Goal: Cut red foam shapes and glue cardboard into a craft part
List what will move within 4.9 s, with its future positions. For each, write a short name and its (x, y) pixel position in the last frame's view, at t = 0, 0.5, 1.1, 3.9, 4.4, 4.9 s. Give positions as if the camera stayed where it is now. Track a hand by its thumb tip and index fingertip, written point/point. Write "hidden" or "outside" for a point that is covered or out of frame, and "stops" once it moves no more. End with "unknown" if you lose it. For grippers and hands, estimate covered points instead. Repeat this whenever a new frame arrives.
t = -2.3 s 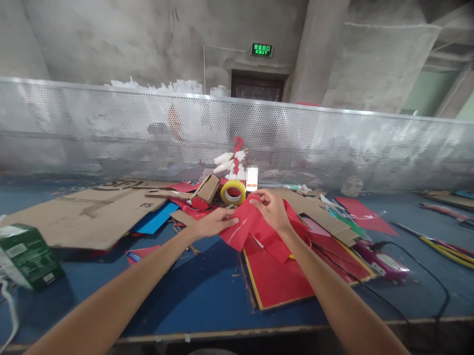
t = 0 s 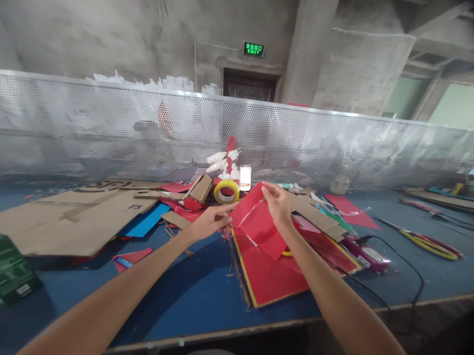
large L-shaped red sheet: (263, 229) (263, 229) (262, 228) (265, 227) (263, 234) (258, 237)
small red rectangular piece: (246, 204) (246, 204) (245, 204) (192, 219) (191, 218) (193, 214)
left hand: (235, 219)/(238, 203) (233, 220)/(237, 204) (232, 218)/(236, 202) (171, 233)/(172, 230) (170, 230)/(174, 222) unknown
right hand: (264, 187)/(261, 184) (263, 188)/(261, 184) (262, 188)/(260, 185) (264, 195)/(268, 204) (258, 208)/(252, 191) (255, 193)/(255, 189)

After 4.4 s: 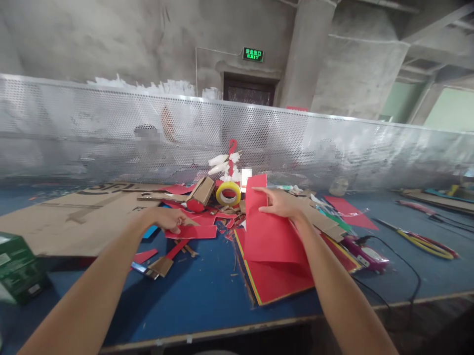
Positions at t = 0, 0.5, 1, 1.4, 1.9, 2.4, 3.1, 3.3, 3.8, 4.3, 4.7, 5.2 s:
large L-shaped red sheet: (265, 235) (260, 238) (262, 241) (253, 247) (240, 259) (235, 263) (235, 266) (235, 264) (238, 257) (238, 256) (235, 254) (233, 255)
small red rectangular piece: (195, 219) (197, 216) (199, 212) (210, 196) (233, 207) (232, 210) (230, 211) (229, 211) (227, 207) stops
right hand: (261, 209)/(254, 192) (257, 195)/(257, 191) (256, 195)/(256, 191) (253, 195)/(255, 197) (242, 198)/(240, 199) (238, 202)/(237, 201) (237, 204)/(234, 198) (237, 203)/(235, 197) (239, 199)/(239, 196) (237, 200)/(235, 190) (234, 214)/(230, 208) (233, 220)/(231, 217)

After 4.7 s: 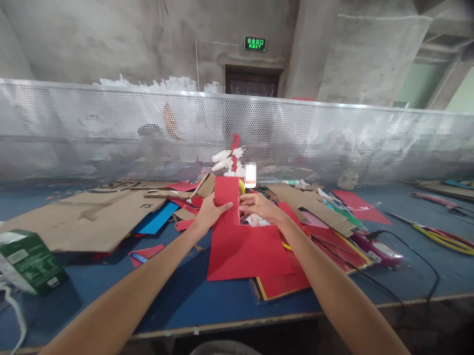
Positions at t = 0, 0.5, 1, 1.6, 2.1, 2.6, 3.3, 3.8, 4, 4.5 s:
left hand: (234, 203)/(228, 195) (234, 203)/(229, 195) (233, 203)/(228, 195) (232, 203)/(228, 196) (239, 207)/(234, 197) (239, 207)/(235, 198) (241, 211)/(235, 196) (240, 212)/(234, 197) (240, 211)/(233, 196) (236, 184)/(241, 175)
right hand: (238, 209)/(234, 203) (237, 216)/(235, 212) (237, 215)/(235, 213) (236, 216)/(235, 214) (242, 193)/(243, 196) (243, 193)/(244, 197) (245, 192)/(246, 196) (245, 191)/(246, 195) (244, 192)/(246, 196) (241, 195)/(242, 198)

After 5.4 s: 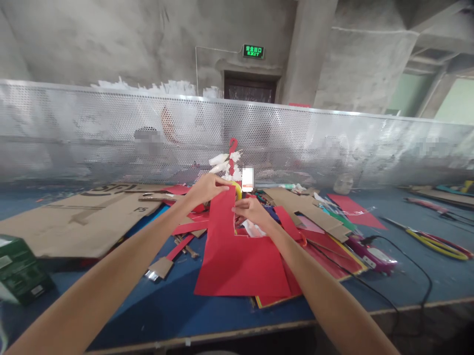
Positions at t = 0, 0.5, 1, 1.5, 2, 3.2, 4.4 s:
large L-shaped red sheet: (236, 261) (238, 246) (240, 241) (242, 238) (241, 237) (243, 237) (246, 240)
small red rectangular piece: (223, 210) (218, 203) (219, 203) stops
left hand: (229, 188)/(231, 185) (218, 182)/(222, 179) stops

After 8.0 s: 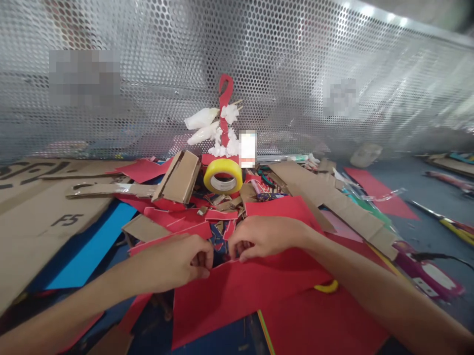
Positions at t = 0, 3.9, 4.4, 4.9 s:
large L-shaped red sheet: (253, 278) (266, 271) (259, 275) (258, 282)
small red rectangular piece: (209, 283) (213, 282) (217, 281) (222, 282)
pink pen: hidden hidden (307, 205) (284, 234)
left hand: (207, 274)/(205, 276) (189, 283)/(212, 287) (197, 282)/(246, 267) (199, 280)/(249, 266)
right hand: (242, 262)/(237, 265) (264, 236)/(260, 238) (302, 192)/(292, 202) (269, 247)/(259, 252)

